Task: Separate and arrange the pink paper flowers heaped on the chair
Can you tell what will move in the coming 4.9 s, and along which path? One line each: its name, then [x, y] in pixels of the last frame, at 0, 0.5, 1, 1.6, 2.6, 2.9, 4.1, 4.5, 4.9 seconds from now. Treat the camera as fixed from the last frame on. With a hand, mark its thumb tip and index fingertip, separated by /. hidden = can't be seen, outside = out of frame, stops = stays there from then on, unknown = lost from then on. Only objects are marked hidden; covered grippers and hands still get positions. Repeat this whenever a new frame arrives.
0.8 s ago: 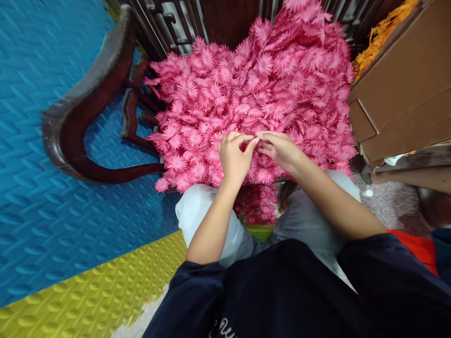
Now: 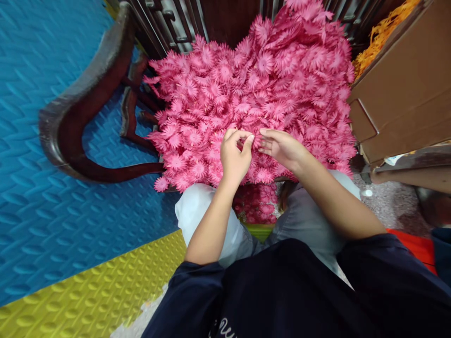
pink paper flower stack: [256, 136] [258, 138] [271, 123] [258, 134] [269, 128] [253, 133] [256, 130] [255, 133] [251, 134]
left hand: [251, 136]/[253, 140] [249, 138]/[250, 142] [212, 125]/[215, 131] [258, 136]/[255, 139] [233, 127]/[232, 130] [250, 133]/[247, 136] [229, 126]/[223, 125] [256, 134]/[254, 137] [238, 129]/[239, 134]
right hand: [260, 132]/[261, 132] [261, 132]/[264, 133] [275, 131]/[277, 129] [258, 136]/[260, 136] [280, 125]/[283, 124] [261, 134]/[263, 139] [261, 123]/[265, 133] [255, 134]/[257, 138] [254, 133]/[256, 138]

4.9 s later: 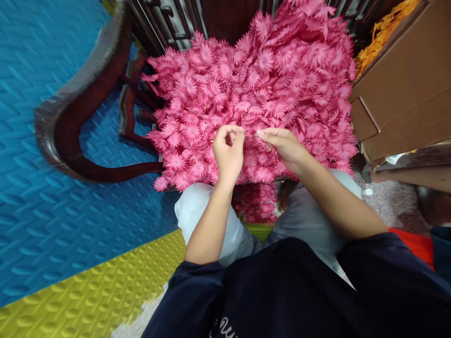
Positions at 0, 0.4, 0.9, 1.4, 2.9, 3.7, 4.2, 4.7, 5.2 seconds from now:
pink paper flower stack: [251, 132] [259, 130] [257, 128] [248, 134] [256, 134] [247, 125] [253, 130] [250, 131] [269, 113]
left hand: [238, 128]/[239, 133] [263, 132]/[257, 143] [254, 135]/[254, 139] [236, 127]/[239, 132] [255, 132]/[252, 138] [237, 123]/[237, 128] [252, 130]/[253, 134] [247, 130]/[249, 134] [205, 119]/[211, 128]
right hand: [254, 132]/[257, 137] [260, 126]/[262, 133] [259, 123]/[260, 133] [254, 136]/[257, 136] [260, 130]/[262, 136] [262, 121]/[262, 121] [253, 132]/[256, 129] [252, 135]/[258, 134] [266, 123]/[271, 127]

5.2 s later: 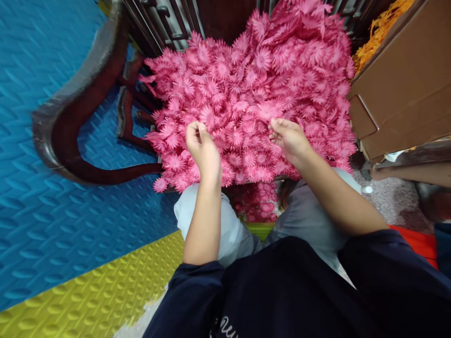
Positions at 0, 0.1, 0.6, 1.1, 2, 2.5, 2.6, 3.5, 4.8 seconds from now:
pink paper flower stack: [267, 113] [257, 117] [248, 130] [251, 132] hidden hidden hidden hidden hidden
pink paper flower stack: hidden hidden hidden hidden [292, 126] [276, 116] [261, 125] [250, 132] [253, 129]
left hand: [203, 120]/[210, 129] [213, 120]/[215, 127] [243, 132]/[246, 135] [249, 133]/[251, 137] [213, 122]/[200, 116] [251, 132]/[251, 130] [256, 134]/[253, 127] [248, 128]/[239, 128] [255, 134]/[254, 132]
right hand: [265, 123]/[269, 127] [263, 123]/[265, 125] [249, 134]/[253, 135] [250, 135]/[255, 137] [291, 127]/[305, 124] [283, 109]/[284, 110] [267, 120]/[269, 122] [261, 128]/[260, 130] [255, 136]/[257, 133]

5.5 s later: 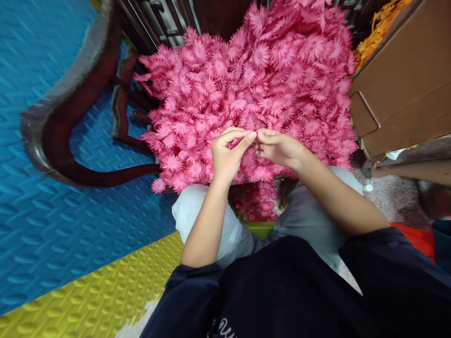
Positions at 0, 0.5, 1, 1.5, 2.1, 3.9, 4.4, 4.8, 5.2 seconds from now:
pink paper flower stack: [254, 131] [254, 133] [249, 128] [246, 124] [246, 124] [268, 128] [250, 134] stops
left hand: [259, 136]/[255, 136] [258, 136]/[254, 137] [252, 129]/[248, 136] [216, 124]/[218, 132] [208, 131]/[214, 137] [178, 123]/[181, 131] [212, 124]/[173, 116] [208, 125]/[188, 109] [250, 135]/[249, 136]
right hand: [254, 136]/[259, 137] [254, 135]/[260, 138] [253, 134]/[257, 133] [251, 132]/[257, 133] [255, 131]/[261, 133] [268, 123]/[277, 127] [260, 135]/[265, 131] [257, 137]/[262, 130] [253, 135]/[255, 134]

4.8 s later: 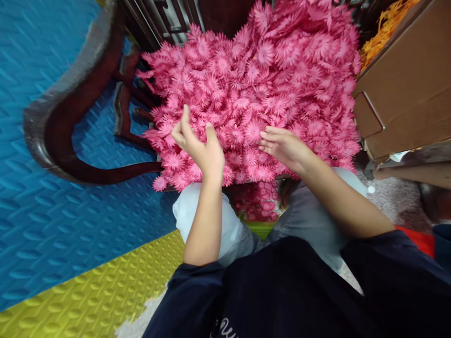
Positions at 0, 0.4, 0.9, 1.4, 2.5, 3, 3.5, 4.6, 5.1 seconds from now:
pink paper flower stack: [253, 132] [253, 132] [253, 132] [254, 127] [256, 123] [259, 128] [254, 131] stops
left hand: [211, 123]/[192, 107] [253, 134]/[253, 136] [252, 133]/[253, 138] [257, 133]/[256, 132] [256, 132]/[256, 132] [253, 134]/[255, 141] [249, 133]/[253, 135] [256, 130]/[258, 132] [260, 137]/[259, 136]
right hand: [260, 136]/[266, 129] [257, 134]/[259, 133] [256, 135]/[256, 133] [259, 132]/[258, 131] [264, 126]/[263, 128] [261, 126]/[265, 130] [250, 136]/[259, 132] [261, 129]/[263, 131] [261, 132]/[264, 132]

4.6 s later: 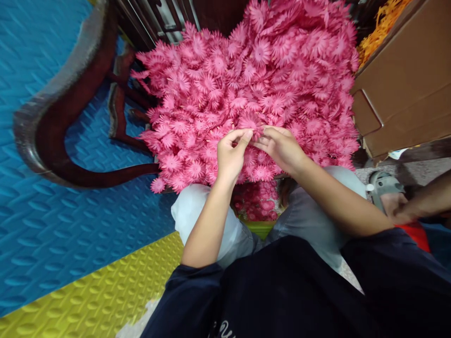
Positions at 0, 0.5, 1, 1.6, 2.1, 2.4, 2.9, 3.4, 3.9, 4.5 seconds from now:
pink paper flower stack: [251, 125] [251, 128] [251, 130] [254, 132] [283, 113] [251, 132] [248, 130] [251, 128] [251, 135] [250, 136]
left hand: [253, 130]/[255, 132] [257, 137]/[256, 137] [256, 138]/[253, 143] [256, 137]/[252, 145] [226, 124]/[228, 135] [235, 123]/[233, 136] [248, 134]/[247, 139] [247, 138]/[250, 137] [244, 142]/[245, 143] [246, 137]/[244, 135]
right hand: [258, 130]/[260, 131] [258, 132]/[261, 132] [259, 133]/[263, 133] [262, 132]/[264, 132] [287, 114]/[287, 119] [265, 130]/[264, 134] [252, 129]/[256, 150] [253, 126]/[262, 147] [252, 133]/[254, 137] [249, 135]/[256, 138]

